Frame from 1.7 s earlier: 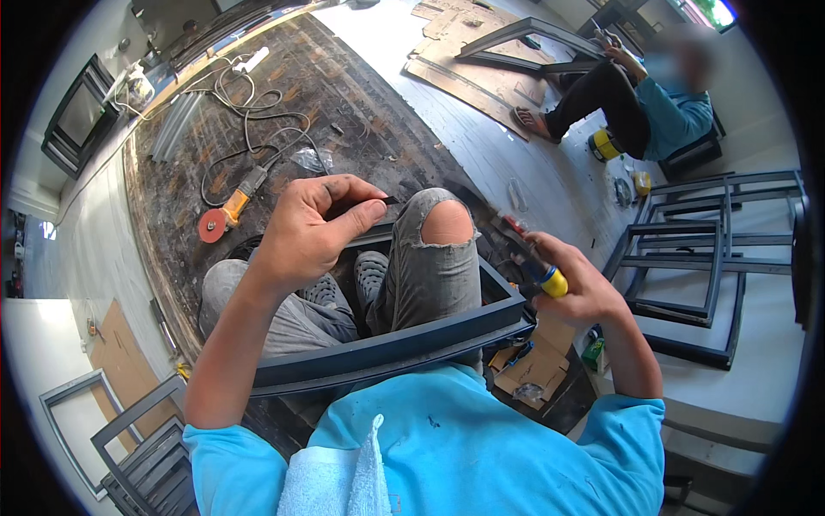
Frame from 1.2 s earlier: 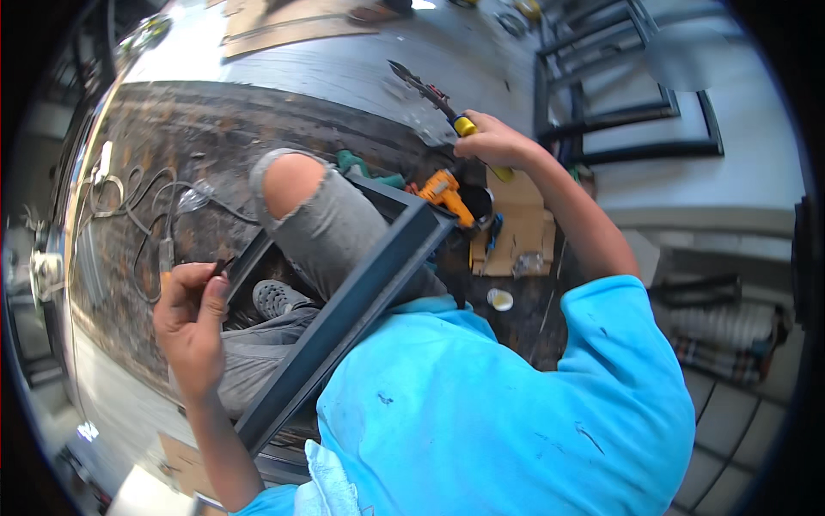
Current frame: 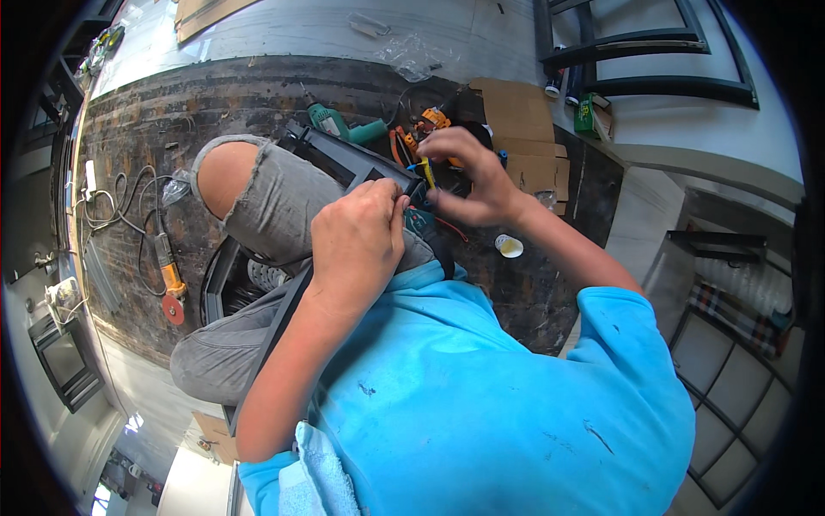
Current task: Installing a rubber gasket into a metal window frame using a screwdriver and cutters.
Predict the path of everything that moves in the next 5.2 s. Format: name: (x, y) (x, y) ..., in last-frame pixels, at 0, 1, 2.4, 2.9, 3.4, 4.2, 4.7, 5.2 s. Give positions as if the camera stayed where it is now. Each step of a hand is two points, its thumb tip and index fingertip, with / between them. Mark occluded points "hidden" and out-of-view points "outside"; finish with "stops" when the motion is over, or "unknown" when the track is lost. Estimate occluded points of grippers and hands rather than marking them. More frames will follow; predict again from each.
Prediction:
blue and black screwdriver: (501, 160) (501, 160) (501, 160) (501, 160) (501, 160) (501, 160) (493, 160) (518, 117)
black rubber gasket strip: (410, 191) (294, 215) (334, 210) (333, 215) (340, 214) (330, 213) (328, 213) (339, 210)
dark gray metal window frame: (294, 299) (205, 309) (241, 299) (242, 306) (246, 304) (238, 301) (230, 310) (242, 303)
left hand: (401, 200)/(394, 199) (280, 264)/(279, 220) (323, 229)/(319, 214) (327, 229)/(321, 214) (327, 231)/(322, 218) (324, 236)/(319, 214) (318, 235)/(315, 216) (335, 227)/(330, 213)
right hand: (436, 184)/(426, 153) (324, 210)/(301, 193) (349, 213)/(334, 201) (356, 218)/(344, 201) (364, 216)/(345, 198) (419, 213)/(417, 195) (486, 170)/(497, 172) (528, 97)/(527, 77)

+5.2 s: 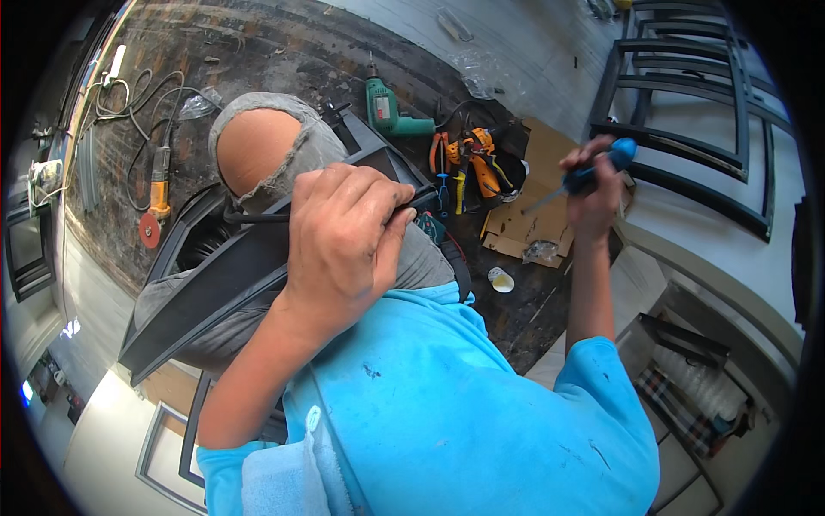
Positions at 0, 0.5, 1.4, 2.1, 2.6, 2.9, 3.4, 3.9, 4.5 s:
blue and black screwdriver: (580, 178) (626, 87) (564, 134) (550, 119) (597, 97) (536, 133) (569, 103) (550, 91) (629, 116)
black rubber gasket strip: (412, 201) (418, 196) (290, 223) (286, 223) (284, 219) (397, 206) (393, 209) (272, 224) (281, 222)
left hand: (400, 216)/(404, 200) (406, 211)/(404, 196) (408, 219)/(412, 205) (406, 215)/(409, 204) (401, 214)/(415, 188) (368, 221)/(381, 202) (384, 228)/(385, 211) (393, 223)/(389, 211) (395, 222)/(403, 207)

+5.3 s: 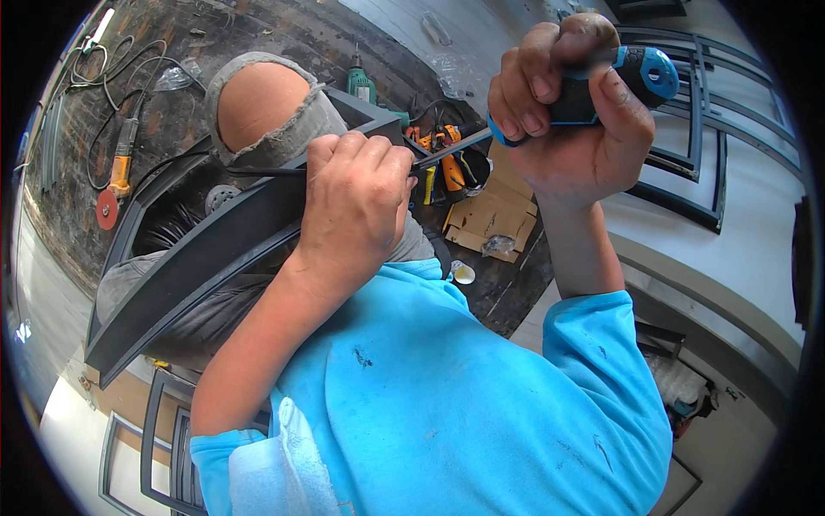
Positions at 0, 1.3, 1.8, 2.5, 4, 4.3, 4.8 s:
blue and black screwdriver: (561, 103) (559, 90) (527, 92) (590, 87) (437, 63) (403, 103) (404, 77)
black rubber gasket strip: (281, 172) (391, 173) (395, 178) (286, 177) (383, 181) (380, 190) (377, 185)
dark gray metal window frame: (251, 219) (241, 233) (250, 225) (248, 223) (245, 232) stops
left hand: (406, 182)/(407, 166) (369, 185)/(375, 177) (384, 193)/(383, 180) (396, 190)/(407, 167) (366, 201)/(369, 182) (365, 200)/(367, 186) (365, 200)/(363, 189)
right hand: (623, 92)/(573, 50) (599, 54)/(571, 37) (555, 54)/(522, 39) (682, 47)/(647, 37) (425, 80)/(415, 56) (400, 88)/(392, 63) (395, 60)/(387, 49)

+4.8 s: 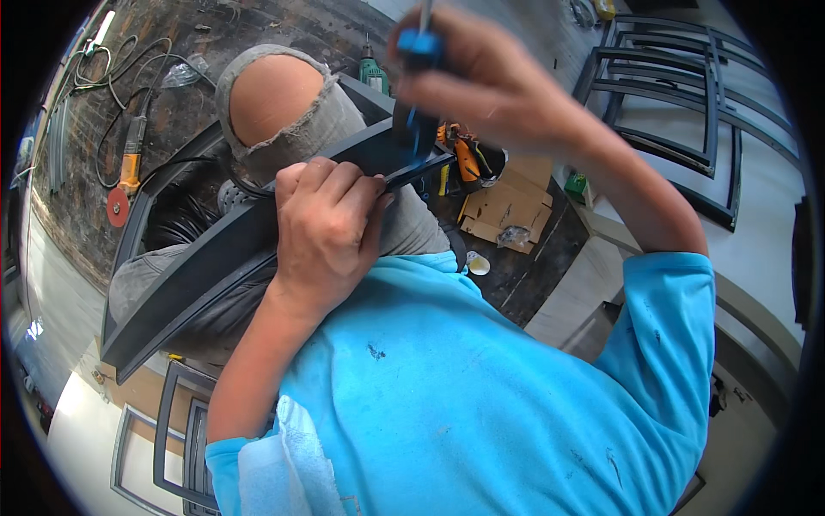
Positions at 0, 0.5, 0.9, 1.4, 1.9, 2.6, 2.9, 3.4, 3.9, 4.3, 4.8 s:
blue and black screwdriver: (418, 71) (407, 49) (396, 63) (377, 44) (388, 59) (386, 57) (408, 58) (428, 91) (389, 53) (385, 67) (379, 77)
black rubber gasket strip: (392, 181) (383, 185) (377, 189) (371, 191) (375, 186) (374, 188) (384, 181) (386, 186) (363, 195) (365, 197) (371, 192)
dark gray metal window frame: (255, 230) (248, 234) (245, 236) (239, 240) (242, 239) (242, 237) (245, 235) (249, 232) (231, 249) (235, 246) (240, 241)
left hand: (379, 196)/(378, 185) (368, 204)/(365, 188) (362, 204)/(358, 197) (357, 207)/(353, 200) (360, 207)/(360, 197) (360, 204)/(358, 198) (365, 204)/(370, 189) (363, 207)/(369, 192) (331, 216)/(346, 199) (342, 221)/(350, 198) (355, 214)/(357, 202)
right hand: (408, 54)/(399, 42) (400, 57)/(397, 50) (376, 98)/(378, 73) (360, 93)/(350, 72) (378, 82)/(375, 62) (393, 52)/(371, 56) (390, 71)/(383, 49) (413, 70)/(416, 54) (388, 37)/(384, 13) (393, 52)/(392, 31) (364, 79)/(362, 57)

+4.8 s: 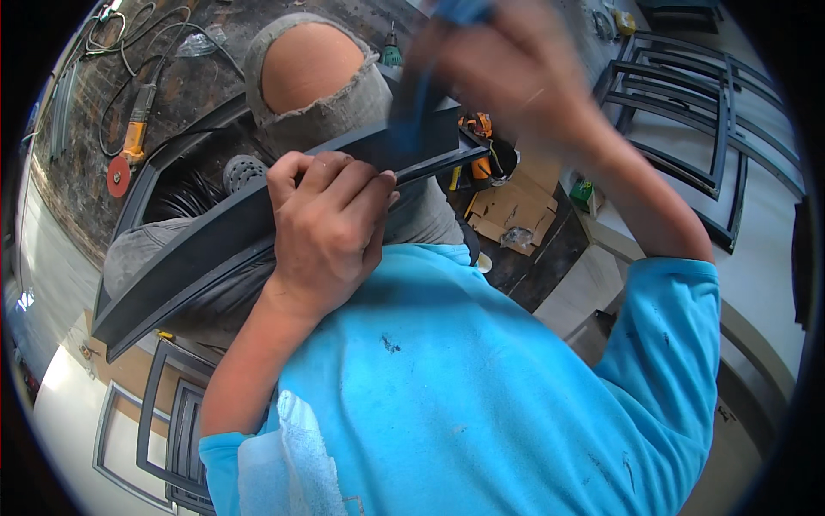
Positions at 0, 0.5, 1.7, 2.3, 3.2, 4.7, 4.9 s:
blue and black screwdriver: (434, 62) (418, 100) (389, 58) (395, 67) (380, 77) (376, 93) (364, 111)
black rubber gasket strip: (402, 178) (392, 188) (369, 192) (370, 191) (356, 197) (356, 201) (351, 207)
dark gray metal window frame: (258, 217) (252, 221) (238, 227) (233, 235) (210, 247) (228, 247) (225, 248)
left hand: (382, 199)/(387, 186) (379, 199)/(374, 189) (356, 211)/(352, 196) (348, 212)/(354, 192) (324, 211)/(334, 202) (348, 218)/(342, 207) (345, 218)/(337, 206)
right hand: (421, 61)/(417, 39) (412, 63)/(422, 73) (386, 84)/(393, 67) (384, 57)/(376, 57) (379, 55)/(380, 39) (357, 87)/(344, 67) (358, 97)/(349, 60)

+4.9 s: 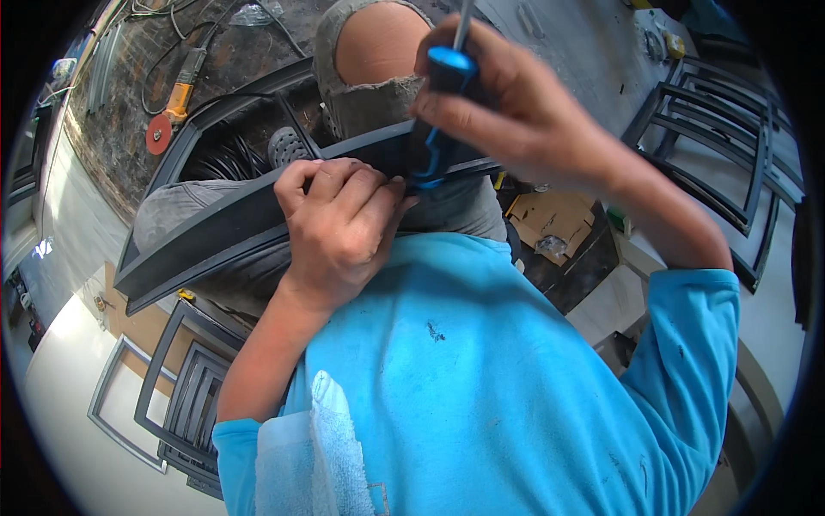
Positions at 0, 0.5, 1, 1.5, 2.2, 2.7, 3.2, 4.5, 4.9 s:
blue and black screwdriver: (443, 93) (444, 91) (443, 129) (428, 87) (411, 103) (402, 100) (403, 97) (434, 41) (420, 58)
black rubber gasket strip: (409, 187) (405, 186) (408, 182) (406, 183) (393, 189) (386, 187) (375, 190) stops
dark gray metal window frame: (273, 210) (267, 213) (270, 210) (266, 210) (258, 216) (250, 217) (236, 226) (244, 216) (246, 214)
left hand: (401, 198)/(396, 183) (394, 198)/(391, 186) (395, 196)/(392, 186) (395, 199)/(388, 188) (379, 203)/(377, 188) (376, 205)/(368, 192) (355, 210)/(353, 195) (339, 212)/(357, 195) (339, 214)/(354, 196)
right hand: (440, 78)/(432, 42) (444, 52)/(440, 28) (440, 118)/(426, 91) (430, 48)/(413, 55) (398, 74)/(398, 67) (386, 99)/(395, 77) (384, 71)/(394, 68) (410, 81)/(380, 38) (414, 60)/(395, 29)

